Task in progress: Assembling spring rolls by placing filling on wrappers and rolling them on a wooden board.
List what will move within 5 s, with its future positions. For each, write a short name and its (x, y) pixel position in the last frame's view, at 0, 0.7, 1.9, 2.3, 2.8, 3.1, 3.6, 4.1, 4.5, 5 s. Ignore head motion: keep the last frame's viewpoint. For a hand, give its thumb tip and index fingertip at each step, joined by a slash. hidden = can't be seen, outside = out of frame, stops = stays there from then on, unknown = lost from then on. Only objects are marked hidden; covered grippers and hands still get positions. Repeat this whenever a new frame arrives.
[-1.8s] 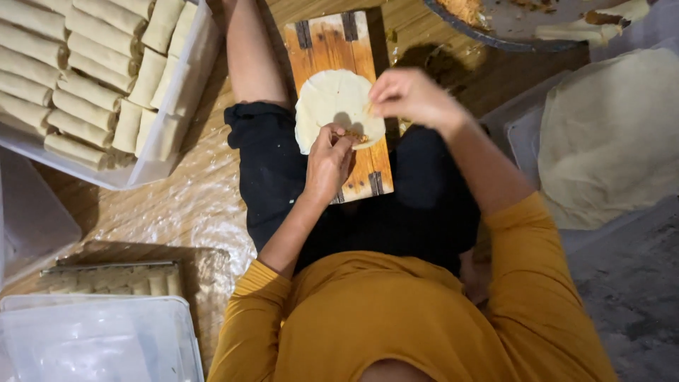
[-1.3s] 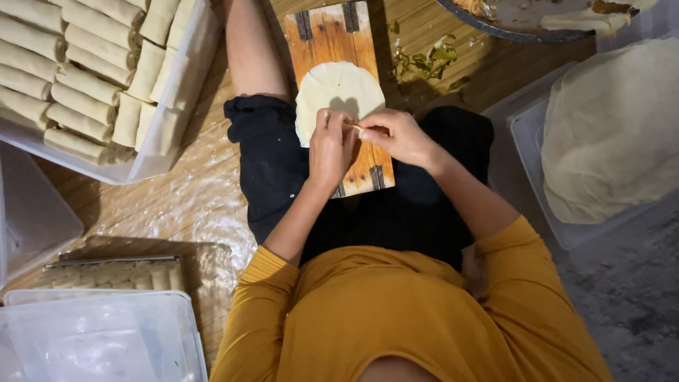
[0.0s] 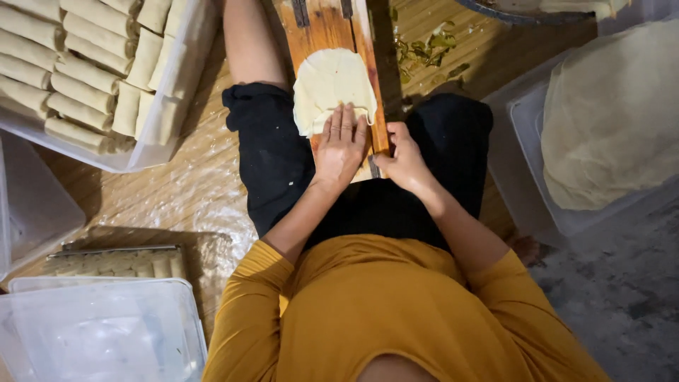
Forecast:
spring roll wrapper: (334, 92) (327, 99) (312, 96) (319, 103) (324, 100) (325, 102) (335, 96) (338, 88) (337, 86) (338, 79)
left hand: (357, 126)/(363, 111) (354, 134)/(348, 114) (307, 136)/(302, 138) (329, 141)/(319, 134) (333, 138)/(326, 123) (343, 137)/(330, 121) (340, 129)/(330, 114) (337, 123)/(334, 114) (330, 101)/(326, 100) (324, 82)/(317, 77)
right hand: (370, 159)/(382, 127) (366, 173)/(378, 130) (312, 122)/(311, 116) (317, 102)/(314, 78) (318, 104)/(317, 85) (346, 86)/(346, 80) (357, 139)/(357, 117) (363, 118)/(360, 114) (360, 92)/(357, 92) (361, 78)/(356, 73)

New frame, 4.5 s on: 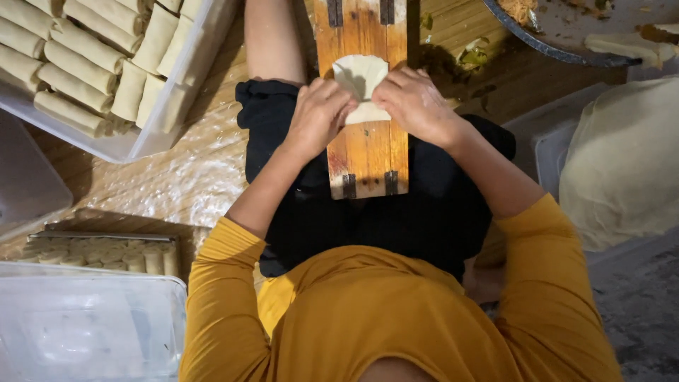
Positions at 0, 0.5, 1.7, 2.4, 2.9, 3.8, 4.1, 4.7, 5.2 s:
spring roll wrapper: (361, 92) (362, 84) (359, 61) (361, 86) (303, 113) (50, 31) hidden hidden hidden
left hand: (352, 107)/(349, 106) (347, 86)/(341, 79) (351, 61)/(345, 60) (352, 97)/(351, 56) (308, 107)/(299, 96) (48, 14)/(28, 14) (52, 51)/(39, 40) (357, 127)/(364, 108) (345, 124)/(349, 104)
right hand: (383, 101)/(380, 100) (385, 86)/(380, 80) (380, 64)/(376, 54) (361, 110)/(365, 63) (309, 123)/(304, 92) (323, 157)/(318, 132) (406, 153)/(404, 142) (625, 141)/(639, 156) (635, 150)/(637, 151)

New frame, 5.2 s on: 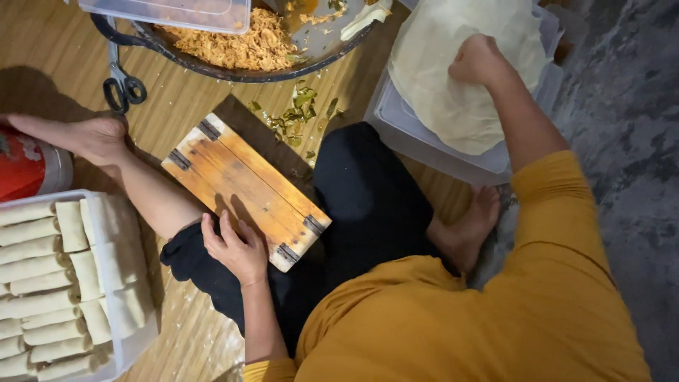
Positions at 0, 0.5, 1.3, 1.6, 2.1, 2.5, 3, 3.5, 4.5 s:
spring roll wrapper: (467, 69) (467, 76) (475, 78) (499, 81) (436, 103) (368, 126) (248, 166) (241, 247) (233, 180)
left hand: (239, 224)/(225, 213) (239, 226)/(224, 213) (239, 228)/(230, 216) (239, 227)/(234, 217) (240, 225)/(236, 216) (320, 168)/(318, 150) (230, 163)/(250, 160) (206, 220)/(228, 228) (198, 193)/(204, 194)
right hand: (460, 69)/(464, 67) (455, 76)/(467, 78) (500, 81)/(497, 64) (528, 55)/(530, 57) unknown

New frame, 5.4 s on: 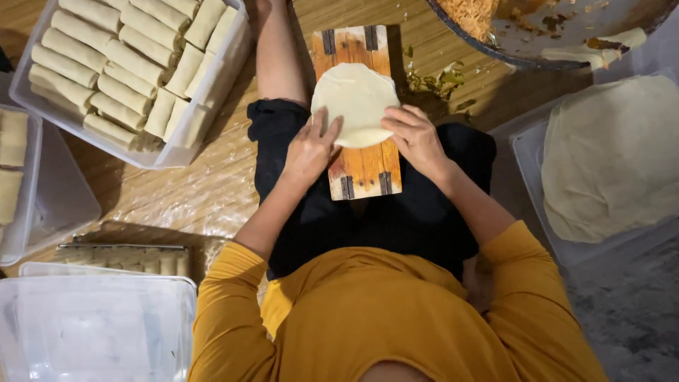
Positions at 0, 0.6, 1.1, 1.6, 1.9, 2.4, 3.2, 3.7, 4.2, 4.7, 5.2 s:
portion of orange shredded filling: hidden hidden (499, 8) (515, 3) (506, 13) (349, 125) (355, 134) (360, 131) (362, 131) (358, 134) (358, 140)
left hand: (340, 142)/(340, 116) (350, 146)/(334, 113) (347, 142)/(329, 117) (347, 143)/(330, 120) (344, 145)/(329, 123) (335, 142)/(329, 139) (351, 145)/(347, 135) (359, 142)/(355, 139) (363, 142)/(359, 139) (339, 137)/(344, 131) (346, 138)/(344, 139)
right hand: (391, 132)/(379, 122) (468, 17)/(482, 20) (490, 1)/(493, 2) outside outside (359, 137)/(356, 131) (365, 136)/(365, 134) (369, 139)/(369, 139) (375, 139)/(375, 132) (494, 70)/(492, 69) (374, 133)/(369, 130)

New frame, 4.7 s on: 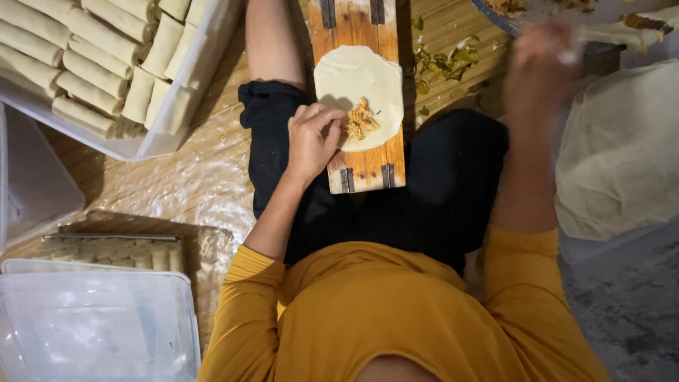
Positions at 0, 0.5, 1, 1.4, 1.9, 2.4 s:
spring roll wrapper: (359, 98) (359, 98) (359, 98) (356, 97) (356, 97) (345, 98)
portion of orange shredded filling: (360, 121) (360, 126) (353, 121) (356, 125) (354, 127) (341, 128)
left hand: (339, 125)/(344, 118) (346, 124)/(344, 124) (346, 131)/(344, 124) (340, 146)/(335, 113) (342, 142)/(335, 120) (339, 153)/(344, 156)
right hand: (517, 48)/(515, 47) (377, 119)/(372, 115) (362, 125)/(362, 124) (362, 139)/(358, 106) (355, 141)/(351, 114) (364, 134)/(363, 126)

